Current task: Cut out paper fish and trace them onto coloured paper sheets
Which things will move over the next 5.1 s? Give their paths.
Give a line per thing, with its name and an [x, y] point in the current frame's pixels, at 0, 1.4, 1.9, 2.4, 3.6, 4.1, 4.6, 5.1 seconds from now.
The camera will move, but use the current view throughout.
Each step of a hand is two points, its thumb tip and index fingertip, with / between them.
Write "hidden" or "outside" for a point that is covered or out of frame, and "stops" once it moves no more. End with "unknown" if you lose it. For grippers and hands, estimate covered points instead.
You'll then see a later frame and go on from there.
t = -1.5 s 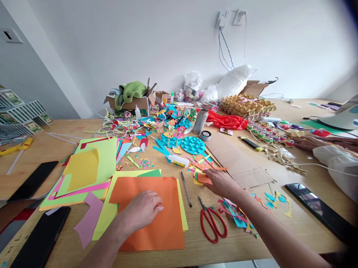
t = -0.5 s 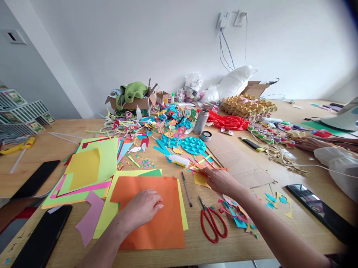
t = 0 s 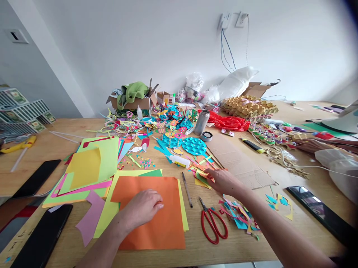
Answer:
bright pink paper sheet: hidden hidden hidden hidden [95, 170] [95, 169] [97, 168] [102, 157]
light green and yellow paper sheets: [92, 165] [92, 165] [92, 165] [93, 164] [77, 158] [73, 158] [72, 157] [82, 155]
left hand: [162, 203]/[161, 209] [76, 205]/[83, 199] [71, 225]/[74, 230] [96, 183]/[96, 175] [74, 168]/[77, 166] [71, 168]/[75, 166] [69, 166]/[75, 166] unknown

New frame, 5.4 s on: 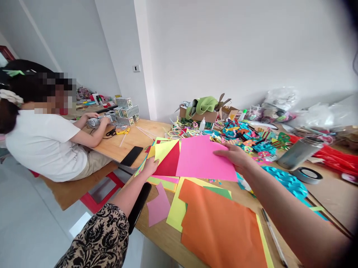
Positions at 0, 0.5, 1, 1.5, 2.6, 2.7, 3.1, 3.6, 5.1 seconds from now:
bright pink paper sheet: [205, 159] [224, 230] [232, 233] [226, 247] [222, 239] [222, 238] [227, 235] [223, 230] [221, 223]
light green and yellow paper sheets: [163, 150] [167, 158] stops
small orange paper scrap: hidden [314, 242] [314, 242] [314, 242] [314, 242] [314, 242] [314, 242] [314, 242] [311, 249]
left hand: [160, 157]/[159, 155] [169, 175]/[170, 169] [209, 203]/[201, 182] [209, 217]/[197, 198] [191, 201]/[188, 191] [191, 200]/[189, 191] [200, 205]/[197, 194] [232, 254]/[243, 237] [234, 264]/[235, 250]
right hand: [211, 153]/[211, 147] [237, 217]/[239, 202] [259, 227]/[251, 206] [257, 230]/[251, 238] [248, 221]/[250, 232] [248, 221]/[248, 231] [254, 217]/[254, 227] [248, 215]/[246, 222] [332, 257]/[296, 231]

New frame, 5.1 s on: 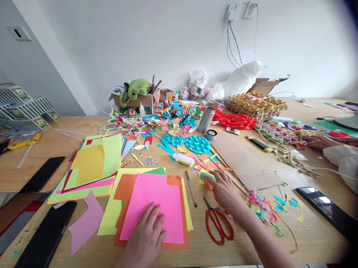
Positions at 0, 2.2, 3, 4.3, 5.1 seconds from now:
white paper fish template: [138, 147] hidden [147, 151] [169, 188] [173, 182]
small orange paper scrap: [209, 185] hidden hidden [221, 190] [221, 190]
right hand: [217, 184]/[203, 177] [135, 151]/[134, 147] [153, 148]/[147, 150] [175, 189]/[169, 187] [178, 182]/[174, 181]

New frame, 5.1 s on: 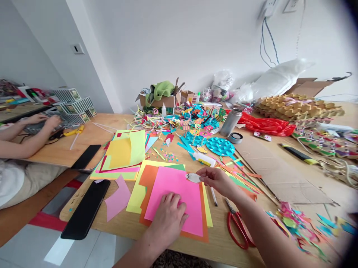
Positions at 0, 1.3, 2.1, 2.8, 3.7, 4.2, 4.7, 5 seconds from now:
bright pink paper sheet: [176, 199] [176, 199] [176, 199] [179, 200] [172, 187] [175, 184] stops
white paper fish template: [194, 178] [194, 194] [194, 194] [193, 195] [192, 187] [183, 194] stops
left hand: [186, 214]/[185, 211] [190, 215]/[188, 207] [196, 218]/[195, 200] [166, 203]/[157, 188] [156, 171]/[157, 165] [165, 175]/[168, 166] [182, 199]/[186, 196] [183, 199]/[185, 199]
right hand: [199, 178]/[195, 177] [194, 184]/[194, 182] [198, 181]/[192, 181] [198, 184]/[191, 181] [200, 181]/[196, 175] [190, 191]/[189, 185] [194, 182]/[192, 181] [196, 181]/[192, 181]

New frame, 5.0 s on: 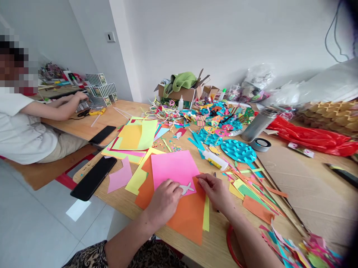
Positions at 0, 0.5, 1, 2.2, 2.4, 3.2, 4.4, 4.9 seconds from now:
left hand: [181, 193]/[184, 194] [181, 193]/[184, 193] [179, 193]/[185, 193] [183, 208]/[188, 196] [183, 208]/[188, 196] [180, 211]/[187, 197] [182, 211]/[186, 198] [182, 211]/[186, 197]
right hand: [199, 179]/[195, 178] [200, 181]/[193, 179] [200, 185]/[188, 185] [200, 187]/[186, 188] stops

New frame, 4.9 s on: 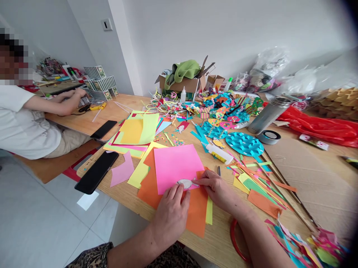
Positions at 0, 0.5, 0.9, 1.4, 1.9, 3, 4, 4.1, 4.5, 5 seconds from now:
ballpoint pen: [219, 172] [219, 172] [219, 172] [219, 172] [219, 172] [219, 172] [209, 177] [206, 181] [212, 185] [209, 192]
left hand: [185, 204]/[189, 191] [186, 206]/[191, 191] [187, 206]/[191, 192] [188, 207]/[191, 192] [187, 207]/[191, 191] [199, 200]/[197, 185] [204, 204]/[195, 183] [204, 204]/[194, 184] [205, 205]/[194, 186] [187, 207]/[183, 192]
right hand: [205, 183]/[189, 182] [201, 183]/[190, 182] [199, 182]/[191, 182] [199, 182]/[191, 183] [198, 182]/[191, 179] [215, 172]/[214, 169] [208, 173]/[207, 169] [204, 173]/[202, 173] [200, 177]/[194, 179] [201, 187]/[192, 185]

